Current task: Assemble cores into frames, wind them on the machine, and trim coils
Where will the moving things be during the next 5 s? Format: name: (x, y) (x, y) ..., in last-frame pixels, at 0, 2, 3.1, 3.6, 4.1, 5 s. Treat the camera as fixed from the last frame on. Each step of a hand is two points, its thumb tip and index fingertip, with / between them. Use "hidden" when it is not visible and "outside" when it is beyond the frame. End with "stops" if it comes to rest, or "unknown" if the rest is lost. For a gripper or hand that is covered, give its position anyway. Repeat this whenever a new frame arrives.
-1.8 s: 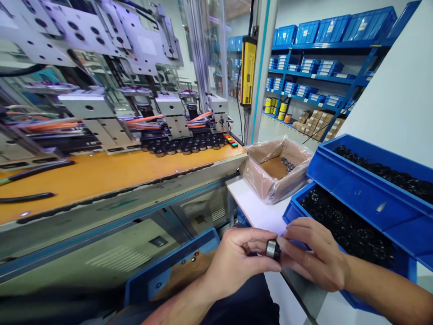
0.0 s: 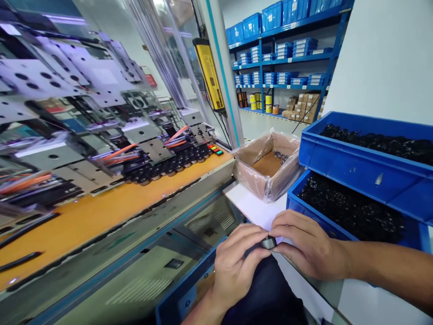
silver metal stator core: hidden (270, 150) (258, 249) (261, 244) (259, 250) (263, 252)
left hand: (268, 248)/(273, 237) (274, 155)/(278, 151) (270, 269)/(260, 240) (273, 263)/(264, 231) (270, 270)/(265, 239) (278, 274)/(266, 243)

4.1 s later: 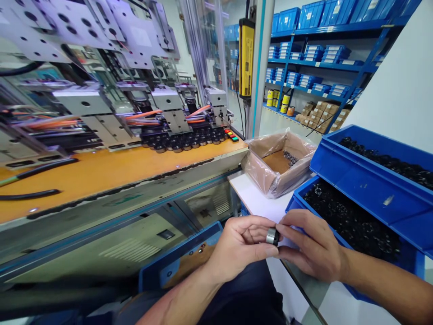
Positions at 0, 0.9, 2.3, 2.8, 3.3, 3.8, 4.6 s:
silver metal stator core: (271, 237) (273, 239) (242, 217) (236, 220) (256, 223) (273, 232) (271, 240)
black plastic end frame: hidden hidden hidden hidden hidden (280, 232) (277, 242)
left hand: (280, 256)/(276, 228) (286, 261)/(279, 231) (254, 232)/(250, 212) (247, 234)/(245, 214) (267, 239)/(263, 216) (287, 250)/(282, 224) (286, 261)/(279, 230)

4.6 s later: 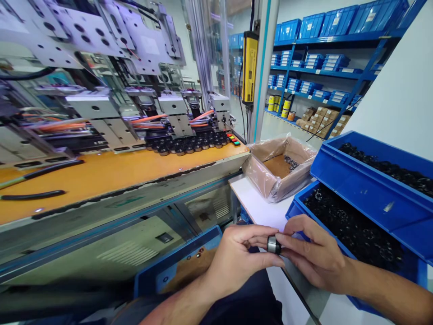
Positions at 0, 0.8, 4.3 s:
left hand: (286, 266)/(280, 234) (281, 253)/(283, 236) (241, 204)/(246, 191)
right hand: (290, 249)/(276, 237) (290, 248)/(279, 236) (323, 206)/(321, 204)

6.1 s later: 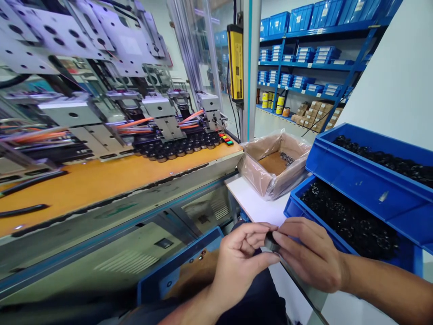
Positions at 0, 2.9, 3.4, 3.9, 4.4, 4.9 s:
silver metal stator core: (269, 245) (248, 230) (259, 241) (221, 255) hidden hidden
black plastic end frame: hidden (316, 193) (265, 243) (221, 260) hidden hidden
left hand: (283, 260)/(272, 231) (257, 245)/(255, 223) (270, 261)/(266, 232) (235, 278)/(225, 240) unknown
right hand: (283, 248)/(275, 240) (322, 195)/(321, 192) (277, 243)/(265, 238) (237, 256)/(218, 257) unknown

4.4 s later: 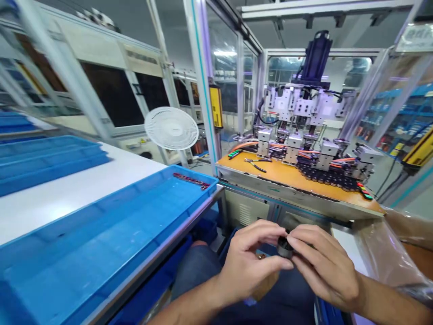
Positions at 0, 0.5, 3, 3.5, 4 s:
silver metal stator core: (284, 250) (234, 231) hidden hidden hidden
black plastic end frame: (286, 244) (237, 226) hidden hidden hidden
cutting pliers with black and green handles: (254, 164) (254, 164) hidden (258, 139) (281, 112)
left hand: (296, 271)/(288, 237) (226, 234)/(241, 216) unknown
right hand: (297, 252)/(287, 243) (241, 237)/(234, 225) unknown

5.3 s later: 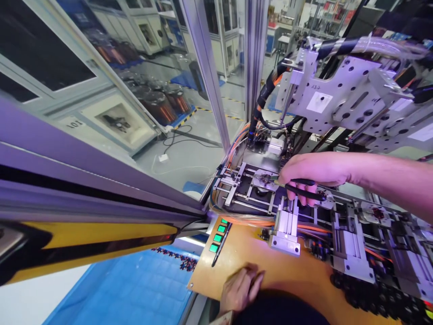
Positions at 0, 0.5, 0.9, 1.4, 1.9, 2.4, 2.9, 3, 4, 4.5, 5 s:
cutting pliers with black and green handles: (298, 186) (294, 188) (331, 178) (384, 217) (376, 212) outside outside outside outside outside outside
left hand: (258, 274)/(260, 271) (258, 274)/(259, 271) (259, 275)/(259, 273) (262, 276)/(260, 275) (261, 276)/(259, 276) (262, 283)/(260, 277) (266, 280)/(258, 268) (267, 280)/(259, 268) unknown
right hand: (277, 186)/(288, 193) (276, 184)/(285, 196) (330, 183)/(310, 188) (369, 220)/(380, 229) (356, 211)/(374, 223) outside outside outside outside outside outside

